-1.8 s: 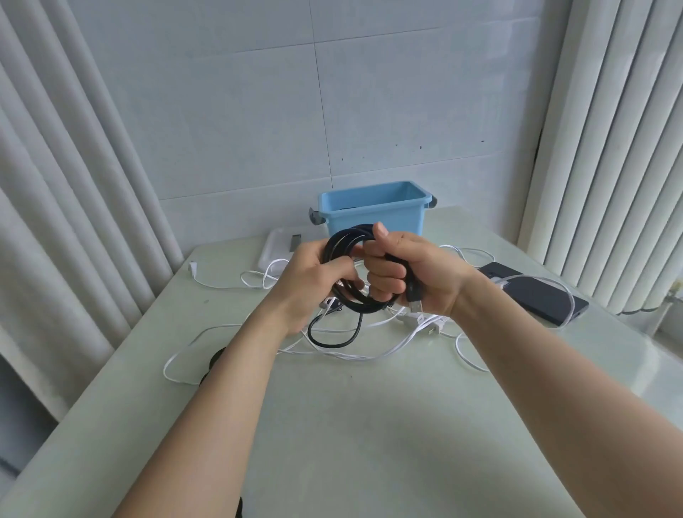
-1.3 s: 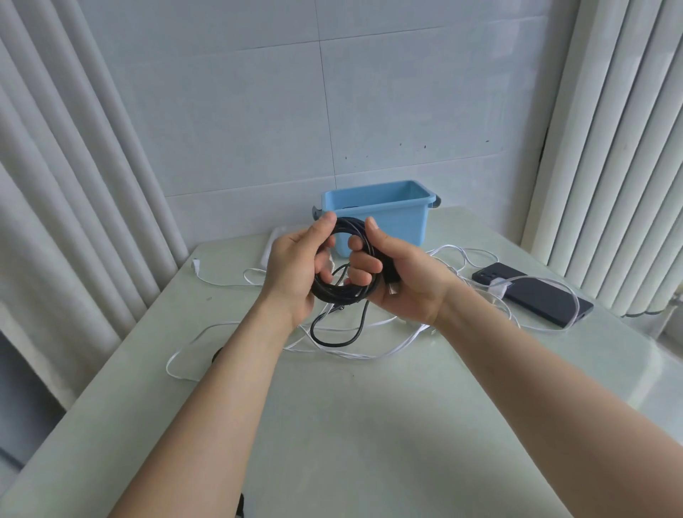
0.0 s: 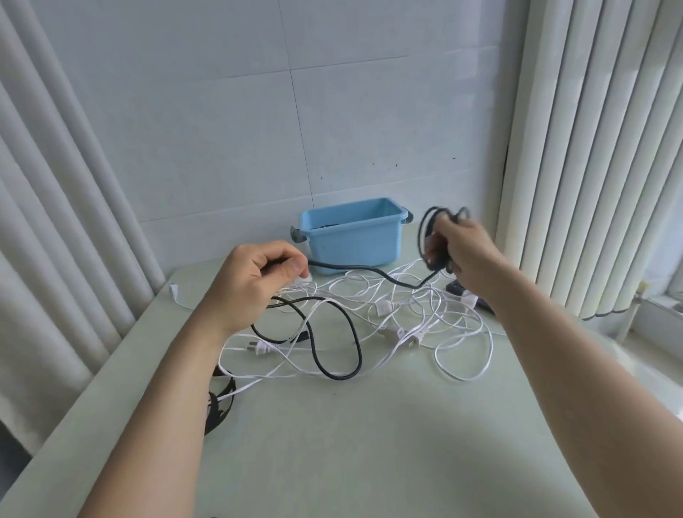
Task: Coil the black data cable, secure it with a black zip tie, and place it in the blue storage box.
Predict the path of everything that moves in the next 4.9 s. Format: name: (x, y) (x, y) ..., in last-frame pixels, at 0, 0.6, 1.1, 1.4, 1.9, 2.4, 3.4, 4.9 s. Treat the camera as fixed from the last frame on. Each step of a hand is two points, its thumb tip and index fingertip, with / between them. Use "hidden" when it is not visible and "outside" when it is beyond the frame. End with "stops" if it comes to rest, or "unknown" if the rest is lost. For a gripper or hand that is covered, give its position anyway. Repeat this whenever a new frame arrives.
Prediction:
black data cable: (435, 244) (336, 324) (365, 243) (401, 229) (360, 276) (341, 298) (327, 291) (339, 276)
left hand: (305, 256)/(305, 277) (235, 231)/(252, 256) (323, 283)/(332, 310) (355, 333)/(356, 336) (324, 264)/(329, 276) (351, 305)/(351, 258) (324, 244)/(318, 275) (324, 287)/(338, 271)
right hand: (432, 224)/(424, 239) (335, 281)/(348, 320) (390, 205)/(411, 238) (406, 207)/(399, 225) (347, 271)/(371, 295) (347, 252)/(379, 277) (342, 273)/(332, 289) (350, 234)/(329, 267)

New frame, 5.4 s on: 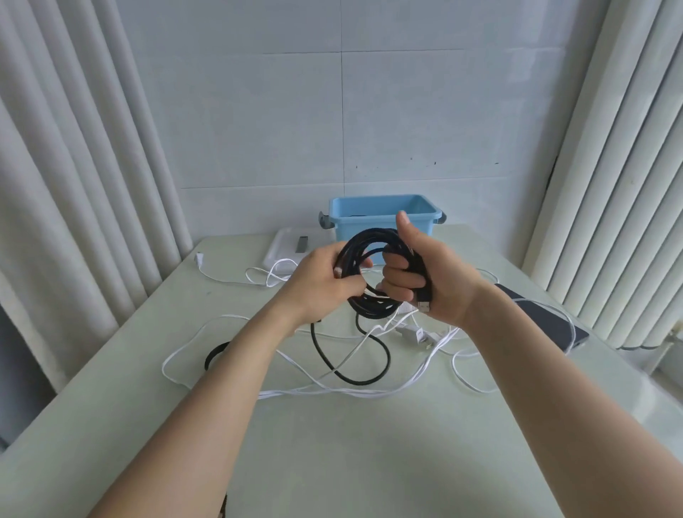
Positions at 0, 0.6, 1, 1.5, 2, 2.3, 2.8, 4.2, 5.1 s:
black data cable: (376, 271) (391, 243) (507, 213) (461, 244) (358, 298) (388, 249) (472, 232) (381, 266) (368, 292)
left hand: (357, 278)/(368, 259) (356, 250)/(360, 257) (338, 260)/(339, 268) (369, 261)/(374, 262) (313, 200)/(320, 201) (332, 236)/(336, 235) (381, 312)/(392, 309) (387, 257)/(389, 250) (346, 280)/(360, 288)
right hand: (390, 222)/(398, 264) (413, 194)/(441, 234) (573, 182)/(542, 211) (472, 215)/(455, 229) (376, 231)/(364, 290) (417, 205)/(421, 238) (495, 199)/(489, 210) (409, 205)/(422, 250) (384, 279)/(371, 299)

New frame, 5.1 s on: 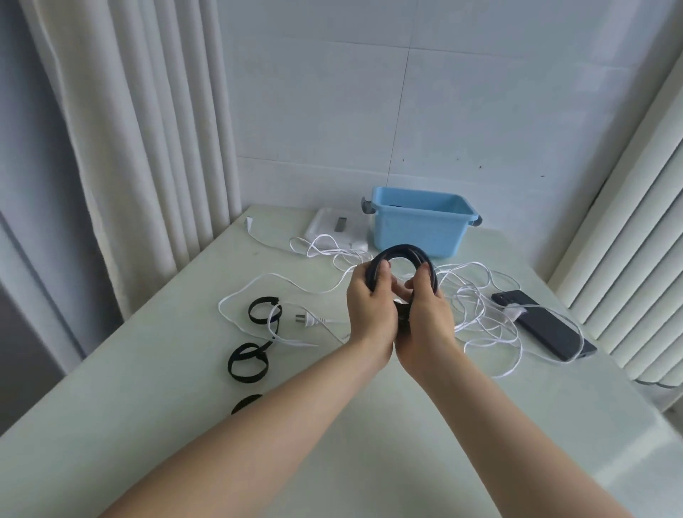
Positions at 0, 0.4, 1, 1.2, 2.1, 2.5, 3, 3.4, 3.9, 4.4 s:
black data cable: (401, 273) (382, 307) (344, 352) (351, 352) (386, 337) (383, 344) (372, 354) (374, 354) (372, 355) (367, 367)
black hook-and-loop cable tie: (245, 404) (249, 406) (254, 410) (276, 393) (354, 281) (363, 300) (366, 306) (371, 297) (368, 292) (361, 301)
left hand: (384, 260)/(395, 269) (385, 294)/(373, 293) (244, 416)/(249, 409) (251, 400)/(266, 398) (360, 308)/(364, 284) (367, 309)/(368, 292) (369, 323)/(376, 298) (371, 316)/(377, 292) (362, 301)/(374, 289) (362, 305)/(366, 289)
right hand: (417, 265)/(403, 280) (398, 287)/(382, 305) (348, 322)/(353, 345) (354, 323)/(357, 347) (397, 309)/(390, 328) (393, 317)/(386, 334) (369, 340)/(383, 292) (373, 326)/(379, 320) (370, 327)/(371, 309) (363, 343)/(363, 321)

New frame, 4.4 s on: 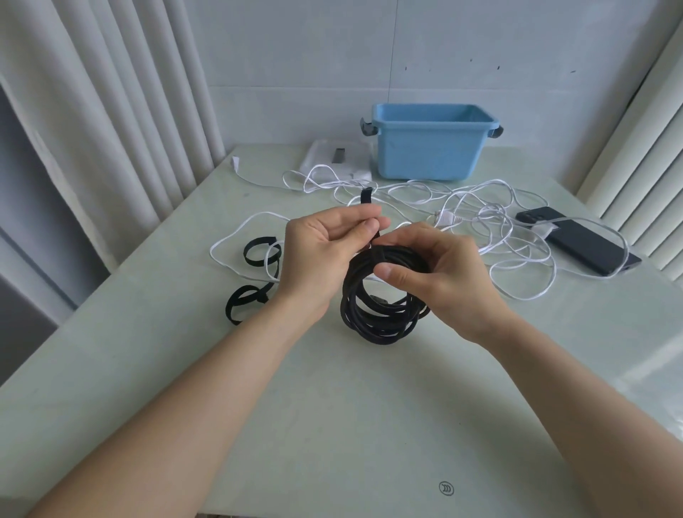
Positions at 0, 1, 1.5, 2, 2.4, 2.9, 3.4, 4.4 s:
black data cable: (384, 295) (394, 293) (392, 294) (394, 296) (395, 298) (399, 280) (406, 224) (468, 78)
black hook-and-loop cable tie: (371, 226) (398, 253) (395, 264) (395, 261) (399, 255) (405, 239) (434, 194) (465, 51)
left hand: (373, 226)/(376, 207) (386, 260)/(392, 247) (385, 255)/(391, 237) (393, 270)/(390, 243) (392, 269)/(391, 240) (404, 271)/(391, 249) (390, 221)/(396, 227) (406, 146)/(405, 138)
right hand: (378, 269)/(376, 243) (391, 264)/(402, 246) (390, 265)/(404, 247) (401, 274)/(400, 251) (393, 277)/(401, 248) (397, 264)/(406, 241) (423, 219)/(414, 212) (473, 88)/(474, 62)

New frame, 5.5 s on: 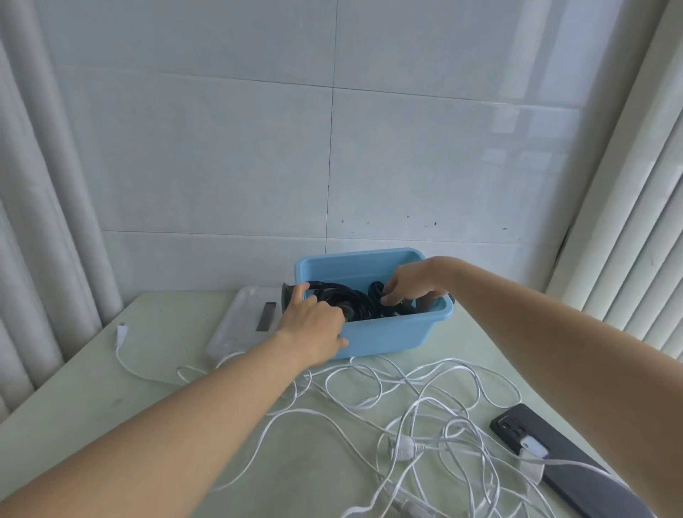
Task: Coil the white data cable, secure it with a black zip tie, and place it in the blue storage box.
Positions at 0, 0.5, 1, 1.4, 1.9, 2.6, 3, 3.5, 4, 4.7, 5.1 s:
blue storage box: (369, 304) (370, 303) (378, 313) (380, 337) stops
white cable with plug: (432, 443) (432, 443) (432, 443) (432, 443) (410, 496) (392, 449) (388, 472) (413, 454) (397, 457) (382, 452) (387, 442)
left hand: (344, 332)/(327, 331) (344, 343)/(331, 332) (336, 335)/(342, 299) outside/(405, 491) outside (162, 374)/(130, 418) (150, 431)/(149, 457) (83, 404)/(86, 413) (13, 448)/(30, 431) (157, 470)/(128, 491) (353, 448)/(348, 432)
right hand: (381, 304)/(384, 303) (381, 312)/(403, 315) (444, 345)/(434, 333) outside/(465, 500) outside (563, 472)/(555, 492) (511, 373)/(531, 414) (546, 341)/(531, 340) (605, 287)/(567, 316) (500, 434)/(515, 433) (427, 437)/(432, 454)

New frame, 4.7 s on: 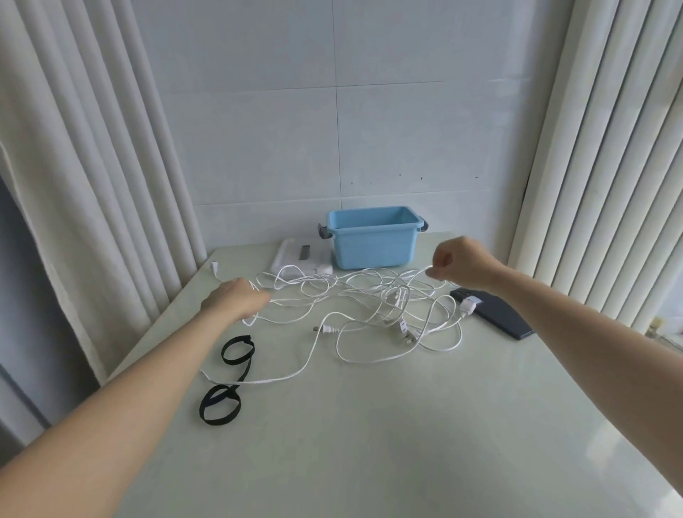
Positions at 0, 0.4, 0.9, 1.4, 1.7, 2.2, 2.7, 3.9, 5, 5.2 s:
white cable with plug: (379, 301) (385, 300) (397, 288) (399, 281) (365, 291) (358, 283) (376, 276) (347, 288) (386, 289) (374, 280)
left hand: (265, 296)/(253, 307) (357, 276)/(356, 276) (380, 338)/(380, 322) (401, 282)/(400, 274) (361, 274)/(362, 271) (334, 275)/(356, 253) (346, 269)/(345, 278) (339, 256)/(342, 264) (358, 299)/(355, 305) (351, 276)/(348, 281)
right hand: (434, 271)/(440, 267) (403, 291)/(407, 300) (420, 246)/(421, 251) (377, 217)/(371, 218) (353, 254)/(345, 259) (344, 287)/(351, 311) (396, 241)/(398, 249) (341, 275)/(322, 265) (407, 243)/(402, 225) (392, 261)/(383, 265)

